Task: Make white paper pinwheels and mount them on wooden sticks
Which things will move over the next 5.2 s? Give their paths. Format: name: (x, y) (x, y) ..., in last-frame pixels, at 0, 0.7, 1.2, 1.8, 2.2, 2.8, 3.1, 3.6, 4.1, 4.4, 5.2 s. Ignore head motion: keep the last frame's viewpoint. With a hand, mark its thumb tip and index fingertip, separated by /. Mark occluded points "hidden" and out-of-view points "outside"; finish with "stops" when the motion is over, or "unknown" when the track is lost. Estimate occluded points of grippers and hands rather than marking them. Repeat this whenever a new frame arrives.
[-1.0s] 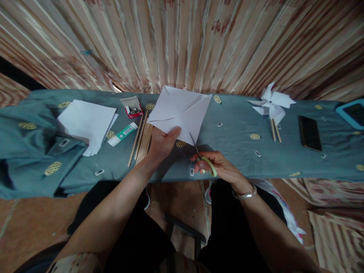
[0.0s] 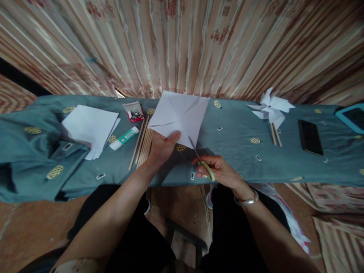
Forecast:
white paper square with diagonal slits: (179, 118) (179, 119) (183, 121) (183, 122) (186, 124) (188, 126) stops
left hand: (182, 131)/(178, 126) (182, 130)/(177, 127) (186, 135)/(181, 129) (187, 134)/(182, 128) (187, 137)/(184, 133) (189, 139)/(185, 130) (188, 140)/(185, 129) (190, 142)/(186, 130) (190, 143)/(187, 130) (190, 143)/(187, 129) (188, 141)/(185, 132)

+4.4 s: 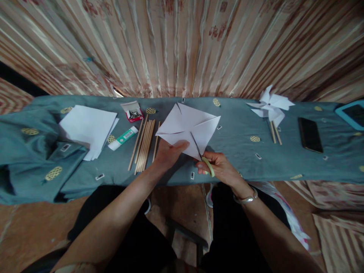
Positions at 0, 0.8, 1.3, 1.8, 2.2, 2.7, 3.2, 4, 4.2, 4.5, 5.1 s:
white paper square with diagonal slits: (188, 128) (186, 127) (183, 131) (195, 140) (194, 140) (192, 141) stops
green-handled scissors: (202, 158) (203, 160) (237, 155) (236, 142) stops
left hand: (189, 142)/(186, 128) (188, 140)/(184, 131) (187, 141)/(182, 131) (195, 151)/(190, 136) (186, 150)/(192, 144) (186, 151)/(191, 146) (185, 151)/(189, 146) (177, 151)/(183, 145) (177, 150)/(184, 146) (178, 151)/(185, 147) (176, 150)/(178, 151)
right hand: (193, 168)/(197, 166) (195, 172)/(198, 167) (227, 156)/(234, 149) (239, 150)/(241, 141) (222, 138)/(220, 133) (198, 138)/(199, 129) (199, 137)/(199, 128) (197, 136)/(200, 128) (192, 138)/(199, 127) (187, 142)/(199, 127) (186, 140)/(198, 127)

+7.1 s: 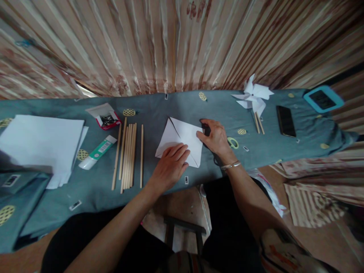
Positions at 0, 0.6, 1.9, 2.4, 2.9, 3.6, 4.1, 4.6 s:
green and white glue stick: (98, 152) (98, 152) (98, 152) (101, 151) (103, 152) (170, 154) (192, 140) (194, 142)
white glue stick cap: (85, 164) (85, 164) (85, 164) hidden hidden (155, 164) (113, 153) (109, 151)
left hand: (186, 164)/(190, 153) (187, 164)/(191, 153) (129, 150)/(132, 138) (102, 153)/(99, 138) (94, 163)/(96, 154) (164, 166)/(165, 154) (118, 153)/(118, 144) (113, 153)/(113, 143)
right hand: (198, 131)/(199, 122) (209, 126)/(207, 119) (187, 132)/(186, 127) (194, 129)/(191, 124) (196, 130)/(193, 124) (172, 157)/(169, 149) (194, 134)/(193, 140) (197, 137)/(190, 139)

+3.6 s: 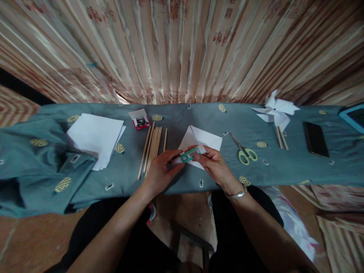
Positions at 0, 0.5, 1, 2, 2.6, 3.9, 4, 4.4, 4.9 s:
green and white glue stick: (189, 155) (210, 144) (212, 147) (213, 139) (209, 138) (206, 143) (207, 143) (209, 143) (211, 142)
white glue stick cap: (177, 161) (142, 148) (139, 146) stops
left hand: (184, 164)/(185, 154) (146, 148)/(146, 141) (142, 147)/(143, 140) (205, 173)/(207, 158) stops
right hand: (193, 156)/(190, 150) (214, 139)/(212, 145) (216, 142)/(209, 144) (204, 141)/(208, 139) (200, 141)/(206, 139) (196, 145)/(202, 144) (197, 146)/(202, 144) (199, 147)/(203, 144) (200, 146)/(205, 144)

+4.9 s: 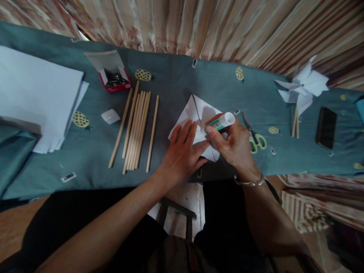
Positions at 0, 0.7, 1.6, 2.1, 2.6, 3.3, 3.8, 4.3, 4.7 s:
green and white glue stick: (218, 123) (219, 121) (241, 112) (244, 113) (235, 116) (205, 128) (201, 127) (202, 127) (195, 132)
white glue stick cap: (111, 116) (111, 116) (111, 116) (111, 116) (109, 117) (156, 121) (168, 125) (165, 130) (167, 136)
left hand: (205, 161)/(210, 141) (205, 161)/(210, 141) (204, 162)/(208, 142) (122, 121)/(101, 84) (112, 127)/(107, 109) (157, 122)/(155, 115) (167, 129)/(167, 119) (172, 139)/(171, 123) (172, 143)/(172, 133)
right hand: (205, 128)/(210, 125) (207, 125)/(211, 123) (244, 104)/(227, 111) (257, 100)/(235, 109) (245, 104)/(229, 111) (214, 121)/(210, 120) (211, 124)/(206, 119) (211, 123)/(207, 120) (203, 128)/(201, 123)

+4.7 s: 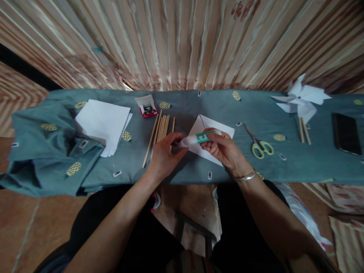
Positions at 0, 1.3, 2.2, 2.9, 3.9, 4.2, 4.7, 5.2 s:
green and white glue stick: (201, 138) (138, 131) (138, 138) stops
white glue stick cap: (183, 143) (128, 139) (128, 145) stops
left hand: (186, 148)/(186, 141) (137, 135)/(133, 131) (210, 158)/(209, 155) (209, 152)/(210, 153) (207, 151)/(210, 151) stops
right hand: (206, 135)/(206, 132) (223, 138)/(222, 137) (227, 153)/(216, 149) (217, 145)/(215, 144) (215, 142)/(212, 143) (215, 143)/(211, 143) (214, 143)/(208, 142) (213, 146)/(205, 137)

